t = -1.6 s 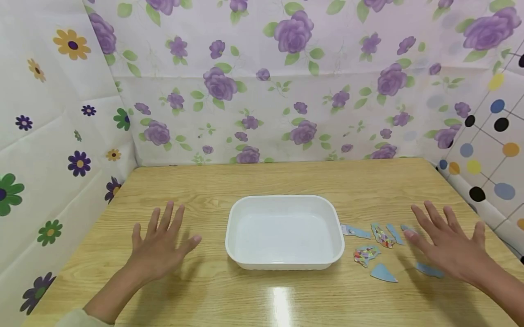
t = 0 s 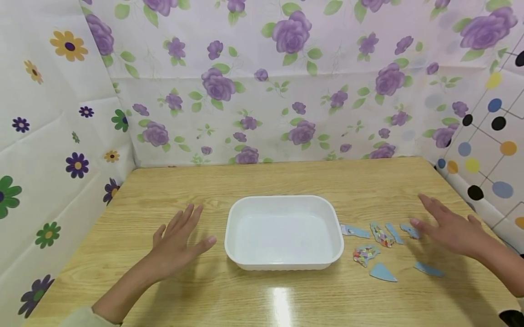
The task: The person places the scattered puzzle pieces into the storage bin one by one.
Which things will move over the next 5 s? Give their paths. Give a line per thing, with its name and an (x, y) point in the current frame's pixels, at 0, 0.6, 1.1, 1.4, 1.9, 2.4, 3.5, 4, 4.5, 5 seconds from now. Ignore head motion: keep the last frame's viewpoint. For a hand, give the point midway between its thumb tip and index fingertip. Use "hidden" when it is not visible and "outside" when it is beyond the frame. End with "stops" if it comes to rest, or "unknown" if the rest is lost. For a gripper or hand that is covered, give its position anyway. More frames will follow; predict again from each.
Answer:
left hand: (207, 219) (213, 223) (219, 226) (221, 226) (231, 233) (233, 235) stops
right hand: (410, 204) (410, 204) (410, 210) (409, 211) (408, 217) (406, 219) (400, 227) stops

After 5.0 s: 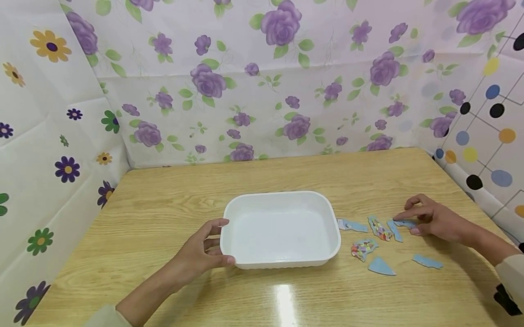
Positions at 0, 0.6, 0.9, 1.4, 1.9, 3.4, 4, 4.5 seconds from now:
small light blue puzzle piece: (404, 223) (404, 223) (405, 224) (406, 223) (408, 217) (379, 188) (357, 179) (335, 171)
right hand: (394, 222) (397, 221) (398, 222) (398, 221) (400, 215) (373, 187) (351, 179) (329, 171)

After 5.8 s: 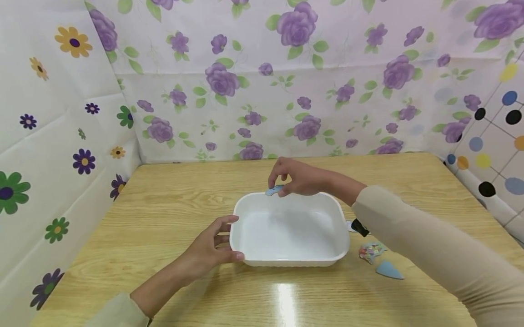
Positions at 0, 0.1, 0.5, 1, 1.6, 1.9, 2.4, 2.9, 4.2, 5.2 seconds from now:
small light blue puzzle piece: (275, 190) (272, 191) (263, 201) (267, 216) stops
right hand: (271, 192) (269, 194) (259, 203) (254, 209) (262, 209) (268, 206) (283, 198) (299, 191) (346, 190) (382, 215)

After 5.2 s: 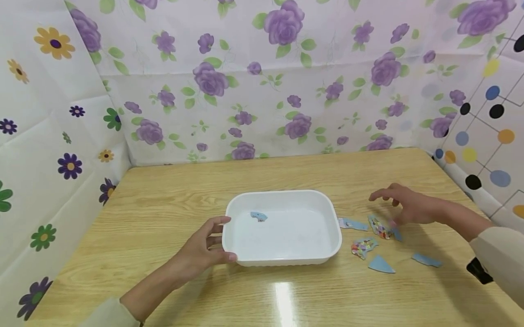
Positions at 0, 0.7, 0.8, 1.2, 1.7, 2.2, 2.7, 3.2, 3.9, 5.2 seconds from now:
narrow blue puzzle piece with black back: (396, 233) (396, 233) (396, 233) (396, 233) (394, 229) (394, 228) (392, 219) (380, 202) (363, 193) (314, 191)
right hand: (373, 211) (386, 223) (386, 224) (387, 228) (387, 229) (388, 227) (385, 217) (374, 201) (358, 191) (310, 191)

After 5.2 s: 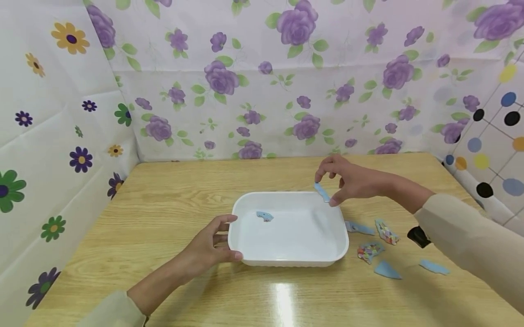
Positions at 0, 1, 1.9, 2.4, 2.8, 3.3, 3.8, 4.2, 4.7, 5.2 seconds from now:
narrow blue puzzle piece with black back: (323, 193) (291, 195) (279, 211) (281, 221) stops
right hand: (318, 192) (287, 195) (276, 210) (277, 203) (282, 203) (297, 201) (310, 194) (325, 195) (337, 198) (352, 202)

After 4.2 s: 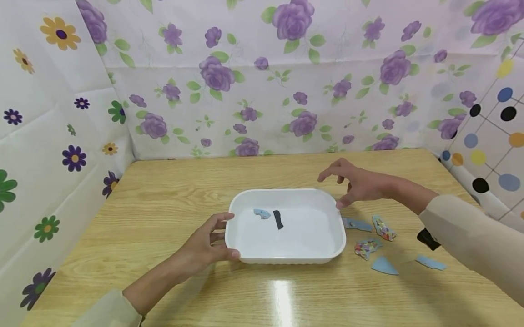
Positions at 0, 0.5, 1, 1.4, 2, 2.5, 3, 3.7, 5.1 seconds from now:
multicolored patterned puzzle piece: (384, 229) (384, 229) (384, 229) (384, 229) (384, 229) (385, 228) (384, 229) (383, 226) (337, 197)
right hand: (322, 193) (334, 195) (350, 199) (364, 208) (373, 222) (376, 226) (375, 227) (377, 224) (333, 194)

